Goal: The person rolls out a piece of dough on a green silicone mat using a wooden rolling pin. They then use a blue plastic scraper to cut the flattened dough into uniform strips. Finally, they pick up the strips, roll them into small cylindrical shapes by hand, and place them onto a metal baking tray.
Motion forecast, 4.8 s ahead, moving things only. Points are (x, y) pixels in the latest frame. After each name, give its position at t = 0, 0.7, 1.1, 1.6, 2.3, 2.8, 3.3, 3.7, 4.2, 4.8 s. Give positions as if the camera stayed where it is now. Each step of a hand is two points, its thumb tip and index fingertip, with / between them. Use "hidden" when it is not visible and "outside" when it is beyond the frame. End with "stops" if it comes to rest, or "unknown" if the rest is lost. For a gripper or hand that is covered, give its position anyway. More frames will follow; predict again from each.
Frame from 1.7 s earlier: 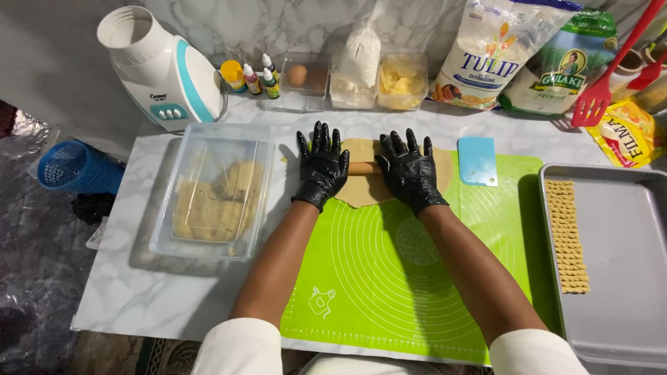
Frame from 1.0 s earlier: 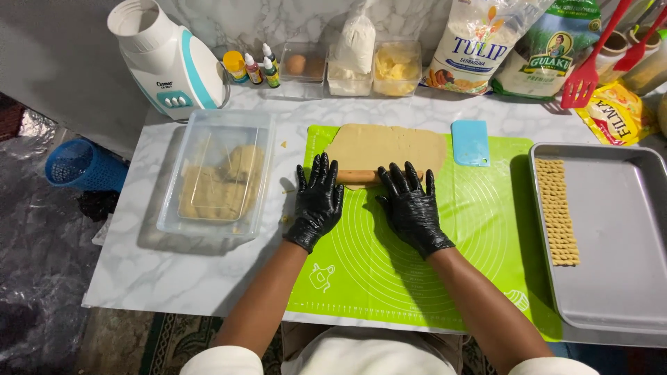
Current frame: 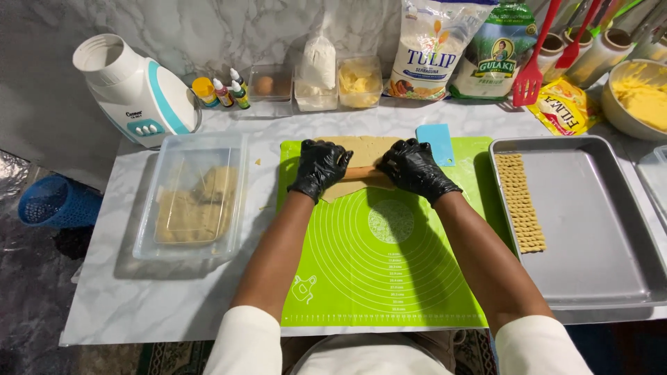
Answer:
wooden rolling pin: (363, 172) (367, 193) (371, 211) (338, 138) (338, 147) (336, 157) (338, 178) (339, 194) (365, 145) (372, 162)
left hand: (349, 155)/(343, 158) (351, 190)/(348, 163) (352, 218)/(352, 201) (322, 142)/(322, 132) (325, 141)/(317, 121) (320, 139)/(310, 121) (318, 181)/(312, 161) (322, 217)/(314, 192) (352, 144)/(350, 134) (353, 160)/(347, 139)
right hand: (380, 154)/(380, 142) (384, 199)/(387, 170) (384, 216)/(379, 202) (351, 142)/(347, 132) (346, 155)/(345, 130) (343, 143)/(343, 128) (350, 190)/(351, 162) (354, 205)/(355, 181) (381, 149)/(383, 140) (388, 165)/(392, 140)

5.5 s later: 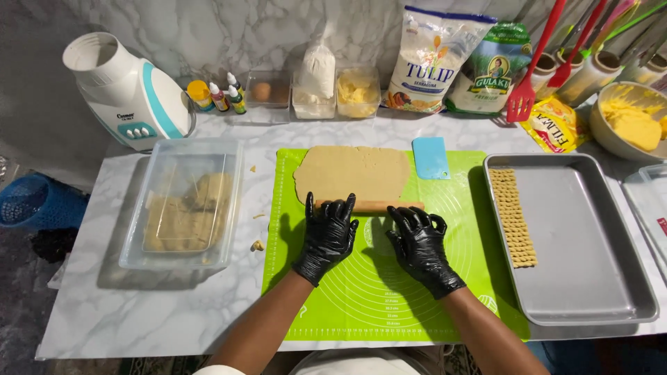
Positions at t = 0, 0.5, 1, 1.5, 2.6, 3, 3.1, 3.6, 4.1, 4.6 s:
wooden rolling pin: (369, 206) (360, 226) (261, 212) hidden (298, 211) stops
blue plastic scraper: (430, 158) (428, 156) (424, 138) (329, 142) (326, 147) (329, 146) (329, 148) (345, 139) (362, 146) (363, 148)
left hand: (354, 224)/(354, 195) (341, 231)/(342, 220) (263, 234)/(255, 217) (303, 152)/(299, 132) (304, 148)/(315, 136) (312, 143)/(318, 140) (314, 147)/(319, 143) (327, 134)/(335, 131) (344, 142)/(350, 140) (349, 146)/(353, 144)
right hand: (389, 235)/(389, 209) (411, 174)/(446, 167) (425, 155)/(440, 136) (345, 141)/(341, 135) (346, 148)/(338, 140) (345, 147)/(337, 140) (345, 147)/(338, 142) (354, 142)/(349, 133) (375, 147)/(368, 139) (375, 151)/(366, 142)

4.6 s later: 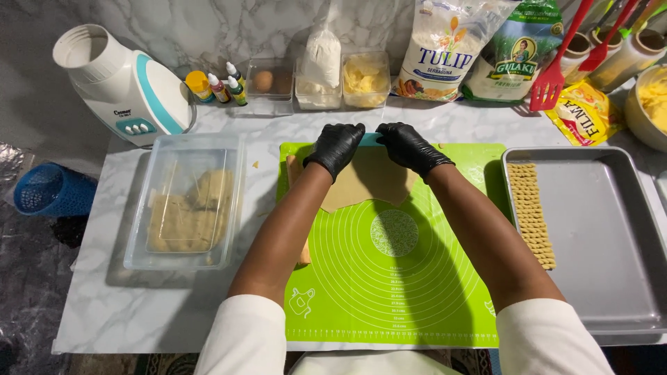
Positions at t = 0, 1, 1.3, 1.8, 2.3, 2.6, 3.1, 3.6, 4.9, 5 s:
wooden rolling pin: (298, 208) (298, 208) (298, 208) (298, 208) (298, 208) (298, 208) (298, 208) (274, 205) (254, 201) (254, 201)
blue plastic scraper: (370, 140) (403, 138) (402, 129) (450, 142) (449, 144) (444, 144) (452, 148) (431, 154) (309, 182) (309, 183)
long thin dough strip: hidden hidden (337, 142) (348, 142) (335, 130) (292, 109) (254, 184) stops
left hand: (355, 137)/(359, 135) (386, 136)/(390, 132) (373, 139)/(392, 107) (394, 141)/(391, 144) (373, 116)/(372, 113) (283, 83)/(278, 80) (297, 182)/(277, 172) (277, 218)/(273, 197) (288, 185)/(298, 160) (288, 185)/(299, 163)
right hand: (382, 143)/(373, 133) (412, 125)/(412, 128) (412, 131)/(410, 123) (449, 153)/(457, 147) (449, 158)/(456, 150) (446, 158)/(453, 151) (446, 158)/(457, 156) (433, 165)/(441, 157) (324, 182)/(323, 180) (324, 182)/(323, 180)

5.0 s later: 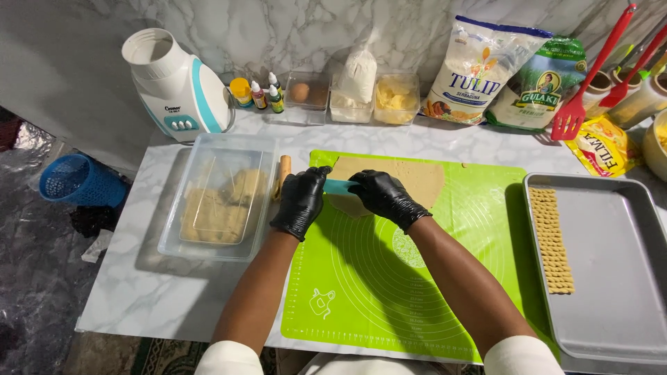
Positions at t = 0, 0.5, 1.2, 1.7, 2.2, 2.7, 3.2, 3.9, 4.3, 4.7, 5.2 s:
blue plastic scraper: (339, 187) (343, 188) (342, 188) (355, 187) (384, 189) (389, 190) (414, 191) (434, 193) (493, 170) (458, 174) (460, 175)
left hand: (318, 188)/(330, 169) (325, 183)/(330, 187) (326, 184)/(328, 188) (336, 180)/(339, 185) (366, 185)/(370, 187) (369, 189)/(374, 188) (396, 189)/(400, 189) (418, 194)/(421, 188) (428, 215)/(415, 202) (419, 213)/(418, 215) (434, 215)/(426, 197)
right hand: (354, 187)/(352, 186) (357, 188)/(352, 187) (356, 188)/(354, 188) (365, 189)/(364, 188) (395, 192)/(395, 189) (400, 193)/(398, 192) (431, 194)/(425, 188) (448, 197)/(444, 190) (490, 182)/(494, 183) (458, 179)/(469, 173) (459, 181)/(468, 175)

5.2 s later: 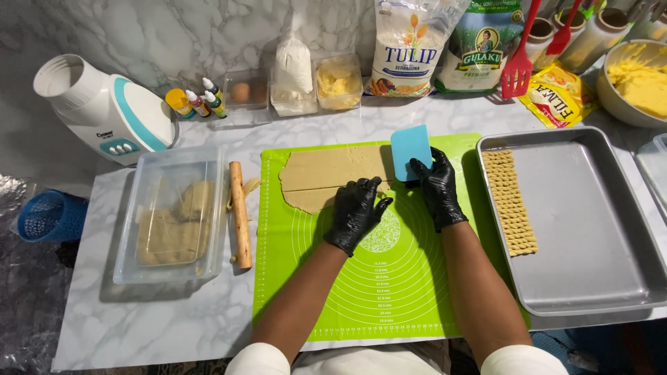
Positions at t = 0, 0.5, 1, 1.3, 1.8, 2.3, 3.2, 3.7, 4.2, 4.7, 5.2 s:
blue plastic scraper: (412, 152) (410, 153) (412, 153) (418, 152) (403, 151) (393, 146) (432, 160) (433, 160) (407, 164) (404, 157) (393, 152)
wide ragged dough offcut: (321, 198) (322, 198) (271, 193) (236, 195) (248, 201) stops
small dough sliver: hidden hidden hidden hidden hidden hidden (398, 168) (399, 168) (334, 180) (267, 191) (267, 191)
left hand: (389, 198)/(378, 182) (372, 192)/(372, 188) (233, 179)/(224, 179) (191, 169)/(189, 175) (336, 182)/(329, 161) (384, 180)/(384, 149) (392, 156)/(399, 143) (401, 157)/(408, 143) (315, 183)/(308, 173) (383, 186)/(377, 145) (377, 185)/(379, 143)
right hand: (411, 159)/(421, 150) (412, 161)/(421, 152) (411, 160)/(422, 151) (418, 158)/(428, 152) (406, 163)/(409, 141) (396, 170)/(402, 139) (424, 171)/(452, 145) (424, 168)/(453, 145) (404, 170)/(424, 132) (404, 164)/(418, 130) (393, 164)/(399, 134)

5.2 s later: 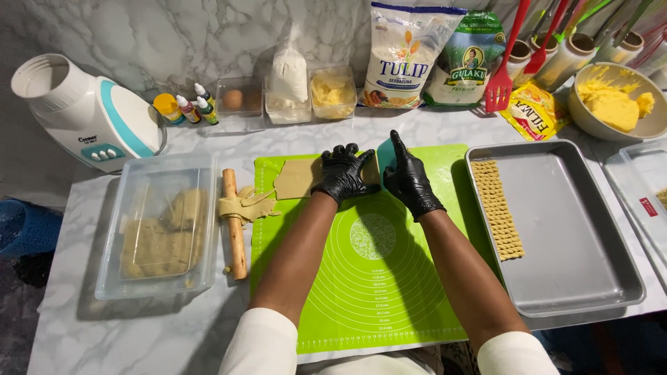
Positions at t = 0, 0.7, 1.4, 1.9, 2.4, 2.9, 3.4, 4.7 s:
blue plastic scraper: (387, 158) (377, 156) (387, 158) (373, 155) (382, 162) (367, 155) (372, 160) (356, 158)
left hand: (371, 190)/(373, 150) (363, 188)/(369, 156) (365, 192)/(365, 153) (367, 186)/(362, 156) (365, 189)/(361, 154) (363, 185)/(360, 156) (356, 188)/(355, 156) (347, 184)/(346, 155)
right hand: (388, 170)/(392, 141) (382, 177)/(387, 139) (383, 175)/(395, 148) (376, 173)/(379, 146) (380, 181)/(394, 146) (369, 171)/(375, 142) (370, 179)/(379, 148) (356, 178)/(361, 152)

